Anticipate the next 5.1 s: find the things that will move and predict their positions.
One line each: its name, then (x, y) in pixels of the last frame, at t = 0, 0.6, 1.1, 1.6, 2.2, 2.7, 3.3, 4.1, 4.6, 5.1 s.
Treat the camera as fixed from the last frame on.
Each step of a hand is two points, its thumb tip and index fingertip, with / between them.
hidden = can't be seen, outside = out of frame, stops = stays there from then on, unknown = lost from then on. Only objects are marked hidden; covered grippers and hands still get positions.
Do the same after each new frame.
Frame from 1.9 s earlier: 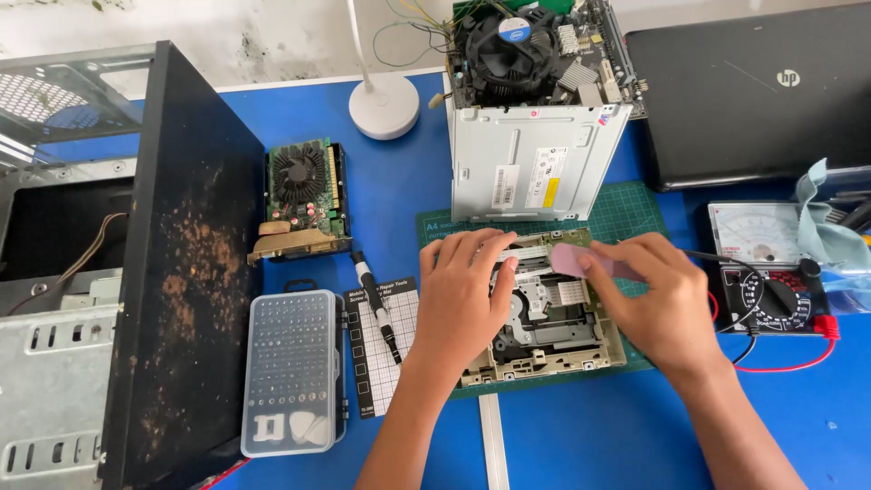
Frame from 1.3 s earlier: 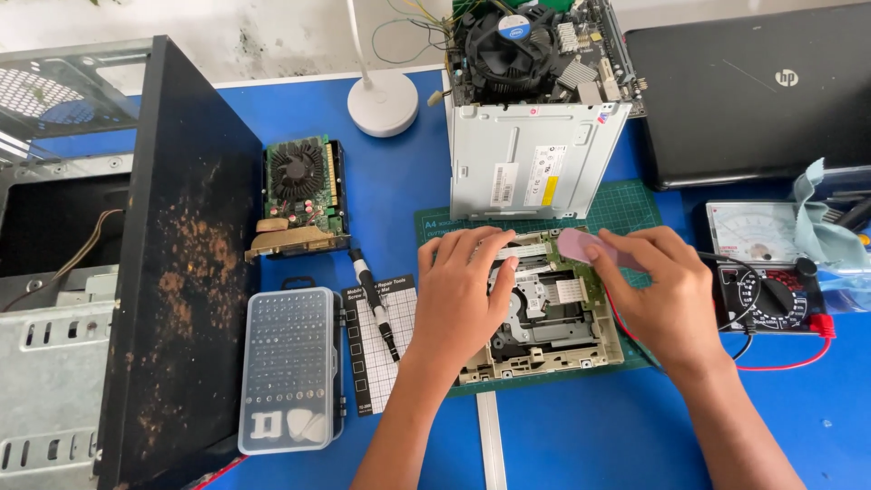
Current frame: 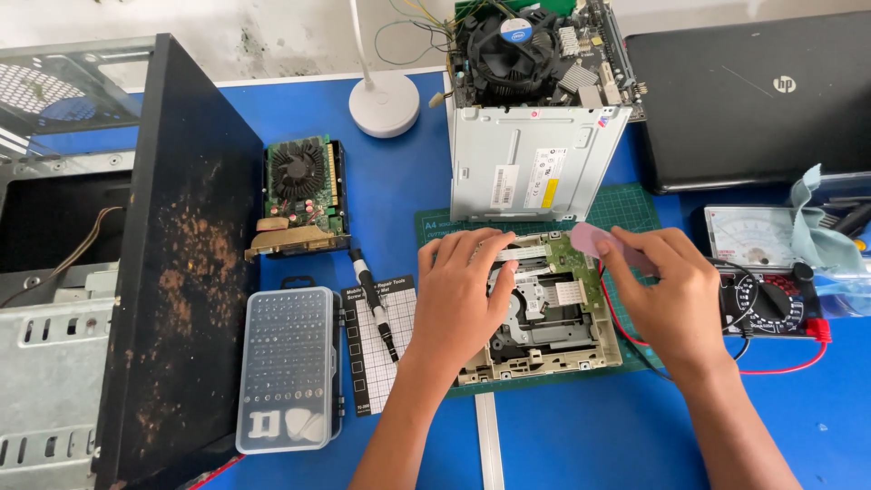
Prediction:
pink cleaning brush: (611, 248) (599, 253) (598, 251) (593, 253) (580, 259) (591, 254) (597, 251) (578, 258) (596, 249) (586, 258)
left hand: (511, 261)/(512, 237) (509, 263)/(513, 238) (509, 262)/(513, 238) (509, 264)/(513, 238) (506, 263)/(512, 245) (503, 260)/(510, 245) (494, 263)/(505, 246) (493, 261)/(505, 248) (495, 263)/(508, 250) (504, 262)/(510, 248)
right hand: (605, 247)/(614, 234) (600, 252)/(600, 231) (594, 256)/(603, 228) (587, 257)/(594, 237) (581, 262)/(581, 244) (592, 258)/(596, 228) (598, 253)/(600, 227) (582, 265)/(581, 234) (599, 255)/(600, 224) (586, 266)/(585, 230)

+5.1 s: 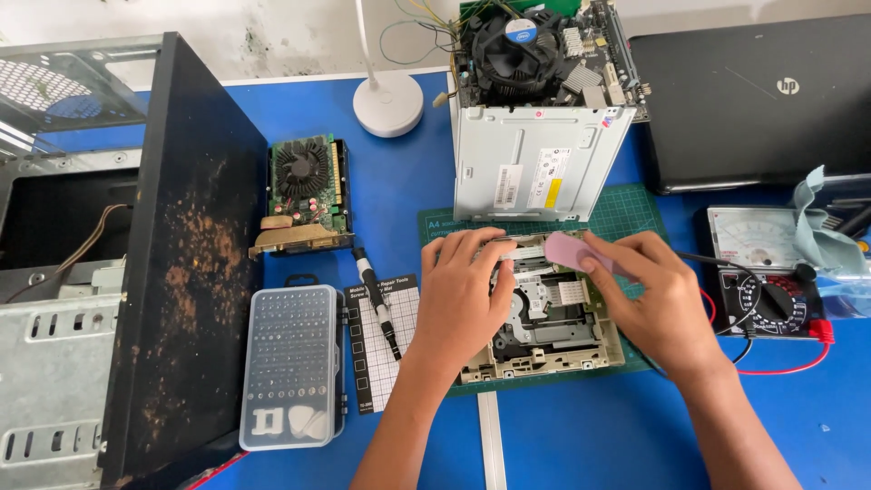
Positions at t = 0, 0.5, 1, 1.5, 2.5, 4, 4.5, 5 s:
pink cleaning brush: (589, 257) (599, 261) (605, 261) (610, 255) (616, 250) (578, 258) (603, 255) (600, 258)
right hand: (589, 266)/(588, 230) (593, 261)/(597, 239) (590, 259)/(600, 247) (596, 254)/(601, 242) (606, 246)/(618, 235) (577, 266)/(584, 244) (596, 257)/(603, 234) (597, 254)/(591, 235)

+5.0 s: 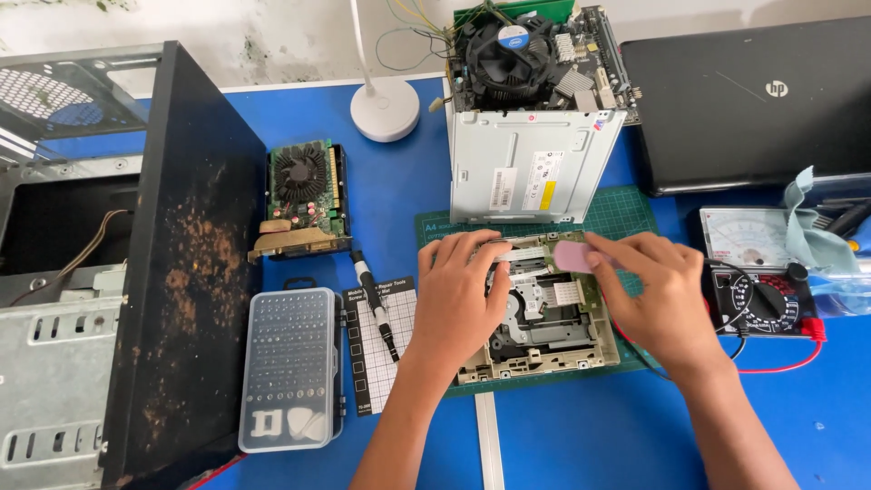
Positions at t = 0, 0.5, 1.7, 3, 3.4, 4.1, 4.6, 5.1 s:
pink cleaning brush: (595, 259) (596, 260) (594, 253) (597, 272) (600, 275) (601, 268) (599, 282) (626, 273)
left hand: (503, 262)/(510, 249) (503, 263)/(510, 248) (504, 261)/(510, 248) (503, 263)/(510, 248) (504, 263)/(509, 247) (504, 263)/(507, 249) (495, 260)/(497, 256) (490, 255)/(465, 243)
right hand: (592, 254)/(586, 235) (594, 259)/(586, 241) (587, 261)/(594, 228) (583, 268)/(583, 257) (584, 270)/(592, 262) (566, 292)/(580, 250) (591, 322)/(573, 240) (587, 280)/(611, 235)

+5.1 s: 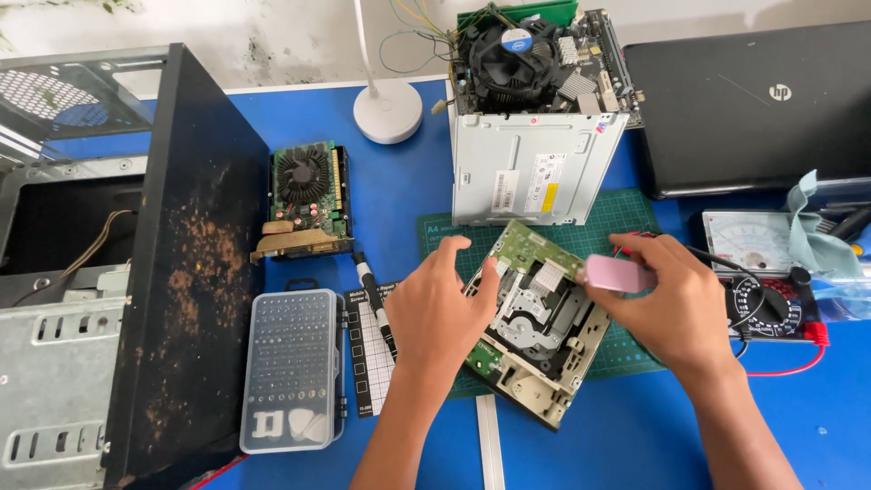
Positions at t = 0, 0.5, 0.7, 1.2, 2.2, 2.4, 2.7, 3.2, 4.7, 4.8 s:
pink cleaning brush: (627, 276) (621, 280) (623, 267) (581, 254) (575, 257) (579, 252) (570, 257) (562, 262) (585, 253) (570, 261)
opened optical disc drive: (535, 321) (542, 330) (543, 326) (557, 319) stops
left hand: (491, 258)/(466, 246) (490, 274)/(471, 222) (485, 275)/(472, 227) (491, 278)/(487, 231) (499, 274)/(494, 236) (500, 273)/(495, 236) (496, 276)/(496, 239) stops
right hand: (588, 283)/(613, 239) (605, 292)/(614, 243) (592, 278)/(610, 239) (605, 268)/(587, 244) (587, 267)/(582, 254) (588, 266)/(589, 251) (581, 267)/(580, 251) (570, 275)/(573, 259) (594, 265)/(600, 243) (574, 276)/(581, 251)

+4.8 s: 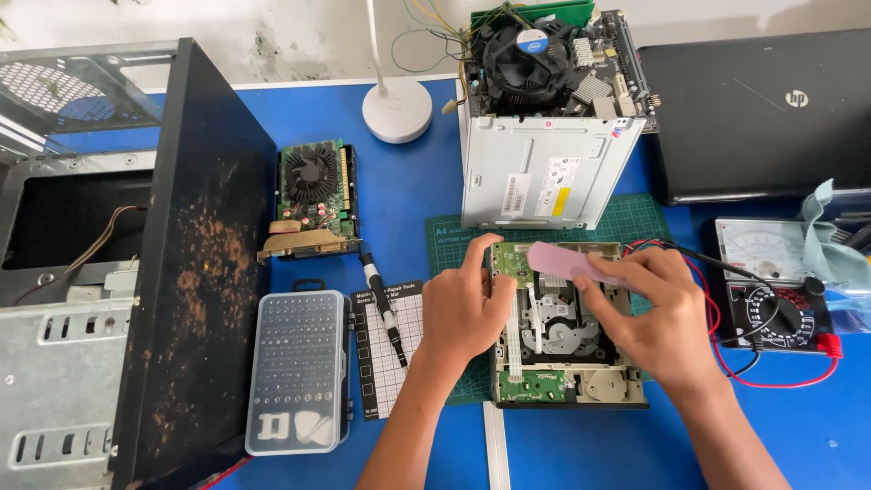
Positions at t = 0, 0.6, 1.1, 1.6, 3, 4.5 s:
right hand: (583, 281)/(591, 256) (593, 277)/(598, 246) (589, 280)/(588, 251) (602, 271)/(602, 245) (594, 276)/(598, 249) (583, 284)/(587, 255)

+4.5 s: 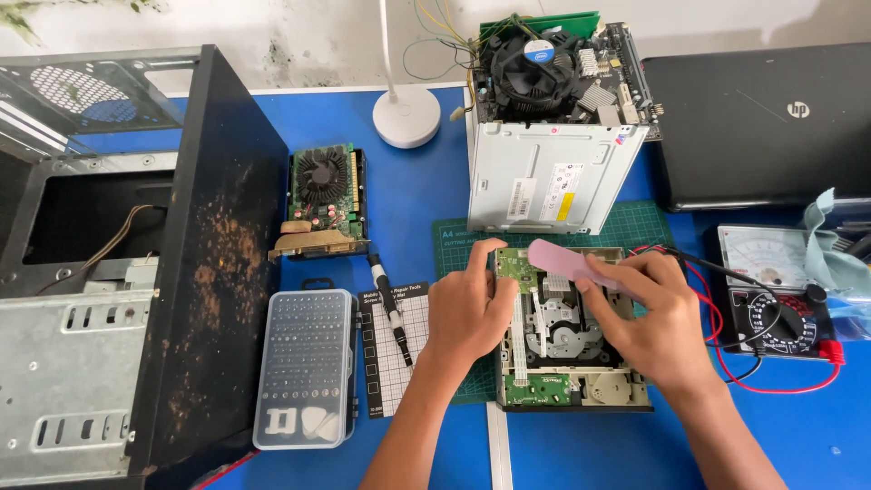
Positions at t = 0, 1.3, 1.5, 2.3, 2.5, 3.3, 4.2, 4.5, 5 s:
pink cleaning brush: (578, 267) (559, 291) (565, 285) (559, 294) (558, 299) (565, 295) (565, 318) (566, 306) (580, 280)
left hand: (502, 278)/(504, 249) (485, 271)/(505, 249) (486, 271)/(504, 249) (484, 268)/(504, 250) (484, 267)/(504, 249) (485, 268)/(505, 248) (492, 269)/(508, 250) stops
right hand: (587, 287)/(591, 259) (570, 299)/(569, 286) (580, 292)/(576, 277) (570, 299)/(566, 282) (566, 305)/(562, 289) (572, 300)/(572, 289) (566, 311)/(566, 310) (573, 301)/(573, 296) (591, 284)/(590, 270)

